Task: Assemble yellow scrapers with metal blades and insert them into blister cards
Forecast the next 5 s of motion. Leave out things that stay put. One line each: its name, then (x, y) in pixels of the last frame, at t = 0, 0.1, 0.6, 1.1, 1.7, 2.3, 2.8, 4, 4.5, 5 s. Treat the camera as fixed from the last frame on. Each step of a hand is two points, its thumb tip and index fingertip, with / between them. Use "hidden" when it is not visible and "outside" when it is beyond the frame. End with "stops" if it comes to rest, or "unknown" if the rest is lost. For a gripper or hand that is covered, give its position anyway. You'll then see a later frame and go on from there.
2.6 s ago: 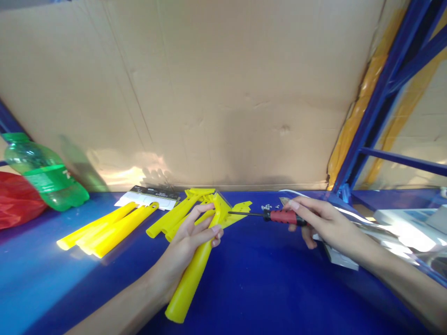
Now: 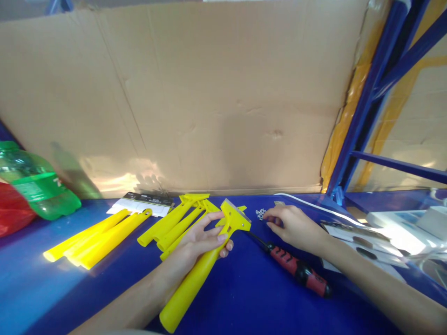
yellow scraper with blade: (207, 261) (208, 262) (207, 264) (211, 274) (214, 269) (219, 276) (199, 255) (202, 264) (203, 271) (203, 279)
red and black screwdriver: (286, 262) (286, 262) (286, 262) (286, 262) (286, 262) (286, 262) (284, 258) (282, 227) (284, 225) (284, 222)
small silver screw: hidden hidden (257, 214) (242, 224) hidden hidden hidden hidden hidden hidden
left hand: (229, 235)/(225, 217) (229, 234)/(226, 218) (231, 239)/(228, 220) (236, 246)/(235, 225) (244, 244)/(244, 223) (246, 250)/(247, 227) (221, 227)/(218, 210) (227, 234)/(221, 216) (230, 233)/(221, 218) (230, 240)/(220, 225)
right hand: (270, 220)/(262, 223) (267, 220)/(261, 222) (260, 218)/(259, 225) (248, 222)/(242, 230) (247, 219)/(246, 207) (251, 223)/(250, 214) (279, 267)/(272, 248) (279, 228)/(271, 220) (284, 233)/(280, 208) (294, 216)/(293, 211)

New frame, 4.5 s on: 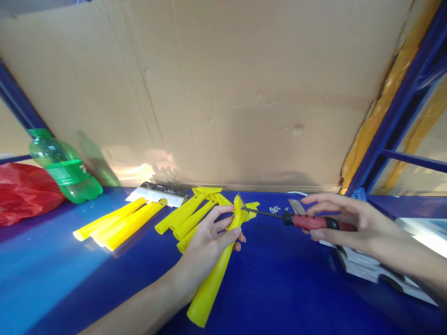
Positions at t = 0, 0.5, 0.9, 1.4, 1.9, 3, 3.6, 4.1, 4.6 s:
yellow scraper with blade: (221, 262) (222, 269) (215, 268) (218, 267) (218, 266) (219, 268) (216, 265) (217, 268) (215, 272)
red and black screwdriver: (307, 222) (305, 219) (293, 216) (299, 214) (302, 214) (306, 216) (300, 214) (300, 214) (294, 219)
left hand: (249, 226)/(237, 211) (251, 233)/(236, 218) (243, 228)/(229, 213) (245, 231)/(232, 216) (244, 229)/(230, 212) (246, 230)/(232, 212) (244, 229)/(230, 208) (245, 228)/(231, 209) (241, 230)/(230, 210)
right hand: (307, 230)/(301, 205) (319, 214)/(316, 209) (309, 207)/(307, 204) (315, 211)/(313, 196) (311, 212)/(312, 200) (325, 198)/(310, 202) (309, 221)/(307, 202) (310, 220)/(313, 197) (310, 213)/(314, 195)

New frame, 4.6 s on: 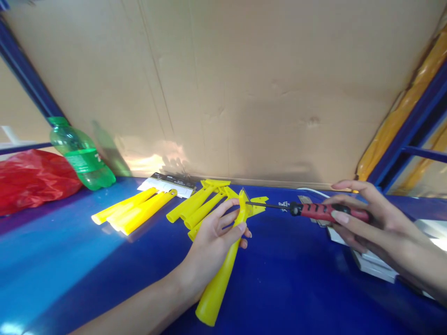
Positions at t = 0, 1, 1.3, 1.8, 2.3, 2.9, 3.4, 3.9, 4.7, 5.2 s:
yellow scraper with blade: (227, 260) (229, 255) (228, 256) (229, 257) (228, 256) (229, 258) (227, 261) (221, 250) (234, 256) (256, 240)
red and black screwdriver: (313, 211) (318, 209) (319, 209) (320, 211) (317, 215) (319, 217) (319, 220) (313, 231) (305, 245) (311, 248)
left hand: (254, 221)/(241, 201) (259, 220)/(238, 201) (256, 221)/(238, 200) (258, 220)/(240, 199) (259, 222)/(236, 196) (260, 224)/(241, 200) (258, 224)/(246, 201) (247, 207)/(242, 209) (255, 217)/(254, 225) (277, 209)/(276, 213)
right hand: (328, 207)/(331, 190) (334, 198)/(328, 197) (331, 215)/(330, 197) (327, 222)/(328, 201) (326, 224)/(317, 210) (321, 221)/(308, 209) (314, 227)/(303, 215) unknown

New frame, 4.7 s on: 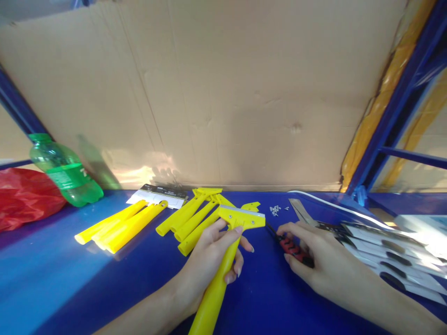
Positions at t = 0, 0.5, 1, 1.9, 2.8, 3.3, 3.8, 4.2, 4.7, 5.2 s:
yellow scraper with blade: (223, 268) (244, 250) (283, 248) (244, 219) (242, 240) (246, 243) (245, 243) (245, 240) (232, 213) (243, 217)
black and white packaging card: hidden hidden (377, 240) (320, 243) (288, 227) (289, 231) (284, 227) (280, 224) (291, 232) (265, 262)
left hand: (244, 225)/(243, 234) (265, 216)/(263, 221) (300, 216)/(303, 218) (240, 178)/(248, 177) (248, 202)/(245, 204) (252, 205)/(252, 207) (253, 205)/(249, 207) (249, 202)/(246, 202) (222, 181)/(227, 180) (239, 187)/(237, 182)
right hand: (289, 250)/(275, 238) (347, 185)/(340, 188) (358, 229)/(335, 212) (317, 203)/(319, 195) (299, 206)/(306, 211) (299, 205)/(311, 220) (295, 206)/(295, 204) (290, 221)/(288, 195) (306, 226)/(297, 225) (281, 254)/(295, 257)

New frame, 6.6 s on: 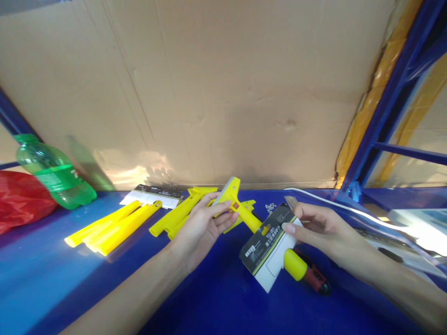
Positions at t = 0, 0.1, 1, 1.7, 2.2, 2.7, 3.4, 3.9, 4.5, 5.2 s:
yellow scraper with blade: (254, 224) (256, 225) (305, 273) (318, 272) (311, 271) (278, 252) (236, 233) (157, 232) (141, 217) (147, 216)
black and white packaging card: (271, 247) (270, 247) (272, 246) (276, 236) (273, 230) (296, 197) (285, 204) (215, 199) (175, 193) (172, 199)
left hand: (229, 202)/(227, 194) (233, 204)/(231, 195) (265, 230)/(262, 236) (279, 245)/(272, 232) (274, 231)/(257, 202) (287, 255)/(277, 236) (249, 249)/(245, 211) (159, 239)/(169, 226) (136, 218)/(140, 219) (147, 218)/(160, 211)
right hand: (281, 228)/(294, 234) (280, 229)/(293, 234) (277, 221)/(291, 224) (278, 214)/(296, 215) (282, 215)/(278, 198) (303, 194)/(308, 192) (276, 200)/(284, 196) (192, 194)/(202, 196) (171, 190)/(174, 188) (167, 218)/(165, 224)

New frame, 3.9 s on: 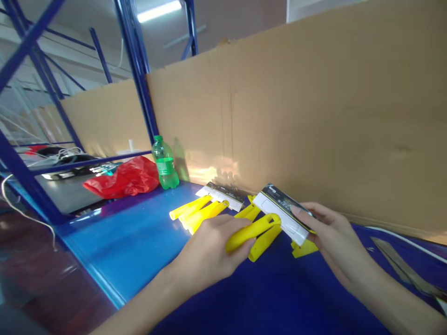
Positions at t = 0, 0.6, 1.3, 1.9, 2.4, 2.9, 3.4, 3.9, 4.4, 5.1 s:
yellow scraper with blade: (251, 231) (217, 210) (223, 211) (214, 219) stops
black and white packaging card: (283, 212) (234, 194) (232, 200) (223, 197) stops
yellow scraper handle without blade: (265, 241) (265, 241) (265, 241) (265, 241) (282, 256) (308, 240) (346, 264) (334, 256) stops
metal scraper blade: hidden hidden hidden hidden hidden hidden hidden (406, 259) (399, 258) (409, 248)
left hand: (253, 238)/(256, 229) (217, 210)/(216, 211) (223, 212)/(230, 208) (272, 230)/(265, 214) (296, 242)/(293, 232) (308, 237)/(319, 222) (331, 267)/(360, 256) (326, 259)/(336, 241) (334, 266)/(344, 249) (333, 265)/(344, 250)
right hand: (288, 206)/(288, 209) (241, 193)/(242, 191) (240, 218)/(236, 222) (333, 246)/(323, 242) (372, 283)/(360, 279) (381, 252)/(362, 249) (392, 272)/(382, 277) (415, 257)/(408, 258) (409, 268)/(400, 258) (407, 256)/(399, 263)

